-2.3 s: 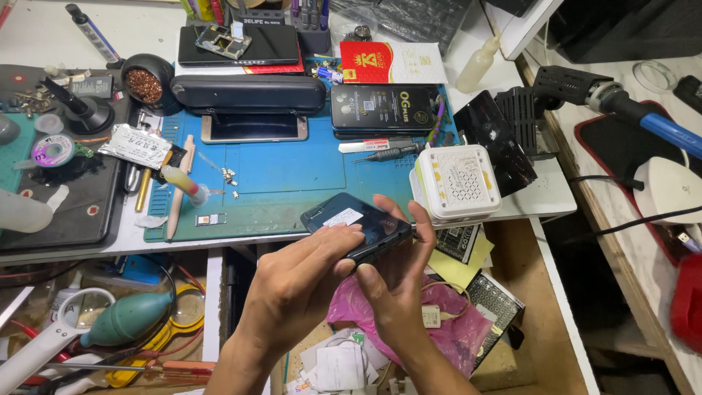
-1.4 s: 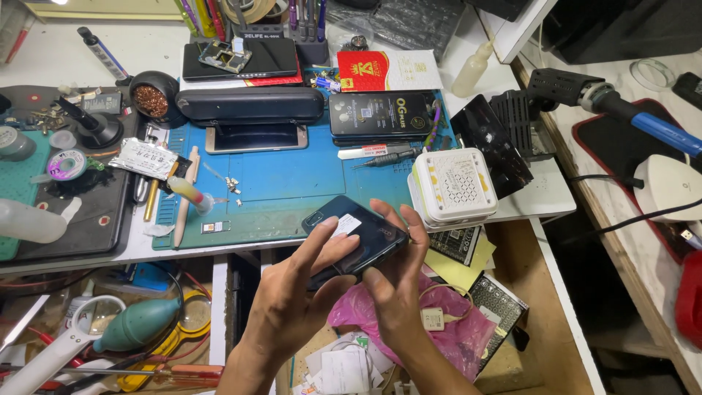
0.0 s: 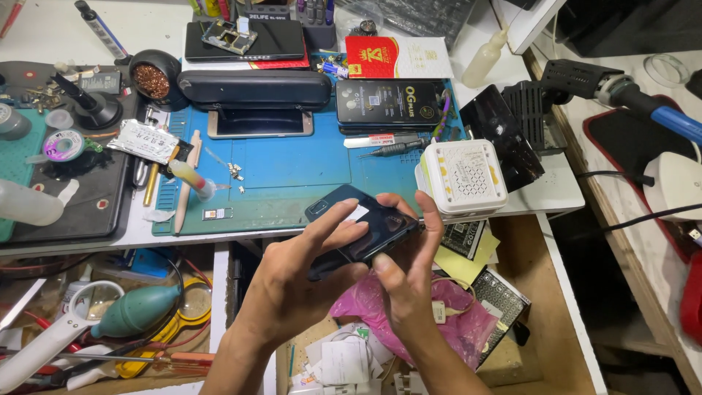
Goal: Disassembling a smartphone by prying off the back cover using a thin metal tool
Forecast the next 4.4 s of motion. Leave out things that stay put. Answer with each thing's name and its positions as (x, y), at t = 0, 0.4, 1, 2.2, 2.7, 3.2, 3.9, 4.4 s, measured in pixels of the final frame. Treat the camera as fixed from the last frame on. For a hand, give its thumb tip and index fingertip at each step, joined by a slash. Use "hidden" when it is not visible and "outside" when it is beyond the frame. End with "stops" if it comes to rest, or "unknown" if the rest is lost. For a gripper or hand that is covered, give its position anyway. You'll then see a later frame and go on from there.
dark smartphone with white sticker: (358, 228) (357, 222) (351, 183) (341, 170) (313, 117) (286, 94) (303, 134) (297, 143)
left hand: (362, 272)/(350, 206) (345, 230)/(356, 213) (326, 180)/(340, 175) (301, 167)/(328, 168) (276, 108)/(300, 120) (259, 63)/(274, 91) (265, 105)/(269, 75) (255, 128)/(250, 75)
right hand: (381, 258)/(417, 195) (365, 260)/(416, 202) (346, 265)/(403, 192) (291, 190)/(376, 129) (274, 135)/(357, 74) (257, 98)/(324, 39) (290, 143)/(327, 74) (286, 167)/(329, 88)

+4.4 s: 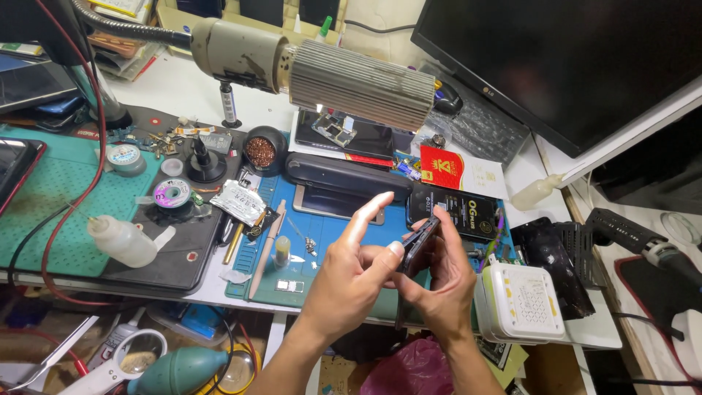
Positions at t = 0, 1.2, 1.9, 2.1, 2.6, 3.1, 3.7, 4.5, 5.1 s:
dark smartphone with white sticker: (415, 258) (433, 276) (426, 288) (425, 289) (432, 294) (443, 302) (442, 304) (427, 296) (432, 300)
left hand: (401, 248)/(393, 196) (400, 257)/(394, 206) (405, 284)/(392, 213) (403, 284)/(388, 211) (398, 296)/(395, 203) (407, 294)/(403, 205) (408, 302)/(404, 205) (398, 277)/(388, 200) (398, 270)/(386, 201)
right hand: (392, 272)/(438, 211) (408, 288)/(430, 219) (421, 307)/(420, 237) (419, 309)/(417, 241) (414, 317)/(436, 239) (417, 316)/(444, 240) (408, 321)/(453, 249) (408, 309)/(432, 242) (405, 304)/(437, 240)

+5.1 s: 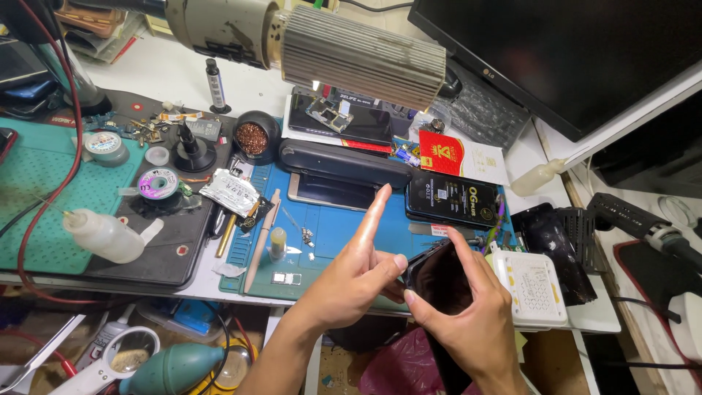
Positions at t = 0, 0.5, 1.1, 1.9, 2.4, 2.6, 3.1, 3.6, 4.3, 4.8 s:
dark smartphone with white sticker: (441, 291) (444, 293) (443, 293) (444, 294) (445, 294) (444, 294) (445, 296) (443, 296) (466, 372) outside
left hand: (405, 260)/(390, 188) (410, 266)/(393, 185) (410, 263)/(389, 188) (413, 273)/(393, 187) (410, 270)/(394, 188) (408, 269)/(393, 189) (408, 268)/(392, 195) (409, 256)/(389, 192) (446, 284)/(450, 245) (471, 346)/(461, 354)
right hand: (412, 296)/(444, 228) (416, 298)/(458, 228) (417, 297)/(449, 228) (420, 304)/(455, 231) (421, 302)/(450, 231) (419, 302)/(449, 232) (416, 301)/(443, 229) (418, 297)/(442, 231) (491, 318)/(418, 294) (457, 337)/(405, 368)

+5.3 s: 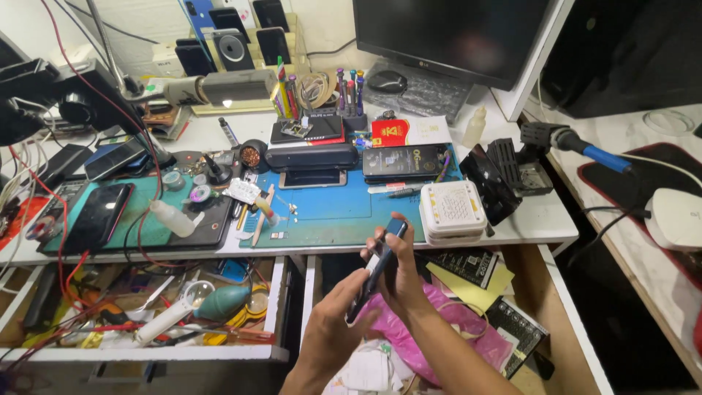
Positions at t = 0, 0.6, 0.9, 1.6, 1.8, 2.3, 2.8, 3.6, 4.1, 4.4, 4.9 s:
dark smartphone with white sticker: (376, 269) (353, 255) (369, 236) (364, 248) (368, 251) (372, 253) (372, 255) (376, 252) (381, 244) (378, 242) (382, 237)
thin metal pry tool with red and white label: (393, 188) (393, 188) (393, 188) (393, 188) (393, 188) (393, 188) (391, 188) (374, 175) (320, 222) (298, 209) (306, 242)
left hand: (378, 309)/(370, 266) (324, 228)/(353, 221) (379, 283)/(340, 238) (351, 271)/(355, 310) (367, 278)/(360, 308) (316, 233)/(325, 252) (372, 188)/(373, 189) (352, 171)/(353, 181) (317, 223)/(320, 226) (310, 208)/(312, 214) (320, 237)/(325, 232)
right hand: (389, 237)/(394, 218) (352, 265)/(342, 248) (373, 244)/(355, 230) (358, 256)/(338, 256) (362, 253)/(342, 258) (365, 253)/(347, 253) (374, 251)/(341, 266) (377, 246)/(350, 258) (397, 236)/(363, 231) (377, 246)/(348, 254) (369, 252)/(361, 248)

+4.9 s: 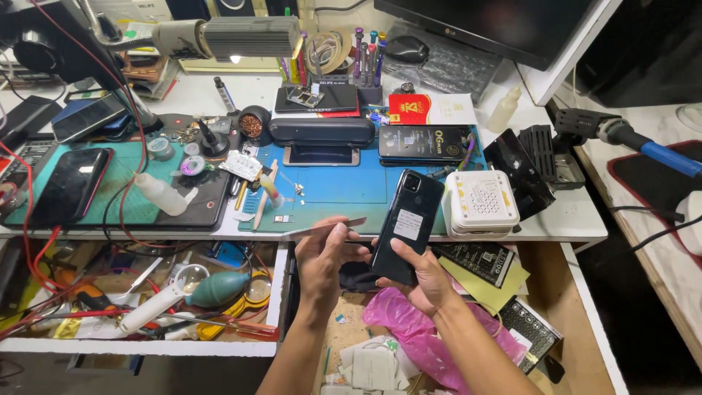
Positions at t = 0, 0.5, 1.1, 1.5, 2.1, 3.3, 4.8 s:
dark smartphone with white sticker: (408, 227) (425, 221) (409, 220) (374, 260) (395, 224) (393, 278) (391, 269)
thin metal pry tool with red and white label: (322, 229) (321, 247) (335, 226) (313, 195) (336, 207) (325, 242) (329, 253)
left hand: (342, 226)/(347, 220) (321, 225)/(349, 256) (331, 234)/(338, 213) (348, 231)/(297, 184) (363, 240)/(318, 193) (350, 234)/(353, 225) (348, 233)/(358, 230)
right hand: (393, 244)/(383, 239) (421, 240)/(407, 223) (400, 236)/(385, 211) (391, 267)/(356, 287) (436, 223)/(433, 197) (385, 258)/(370, 251) (382, 250)/(370, 241)

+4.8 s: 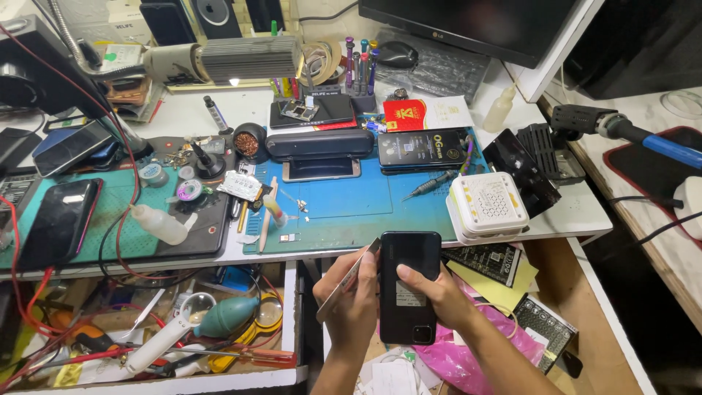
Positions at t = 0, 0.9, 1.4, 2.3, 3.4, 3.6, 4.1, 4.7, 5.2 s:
dark smartphone with white sticker: (409, 287) (407, 294) (411, 289) (413, 291) (417, 299) (418, 291) (416, 286) (420, 280) (419, 288)
thin metal pry tool with red and white label: (349, 280) (333, 267) (346, 281) (341, 285) (329, 271) (330, 273) (359, 284) (368, 292) (349, 269)
left hand: (366, 258)/(375, 253) (358, 248)/(364, 248) (372, 261)/(376, 252) (373, 261)/(376, 254) (365, 254)/(369, 248) (359, 253)/(360, 242) (389, 261)/(388, 250) (392, 260)/(395, 256) (382, 259)/(382, 251)
right hand: (399, 270)/(384, 259) (396, 274)/(379, 267) (402, 276)/(381, 284) (401, 277)/(382, 280) (404, 278)/(386, 280) (413, 257)/(387, 257) (413, 257)/(395, 247) (410, 259)/(406, 248) (408, 261)/(398, 250)

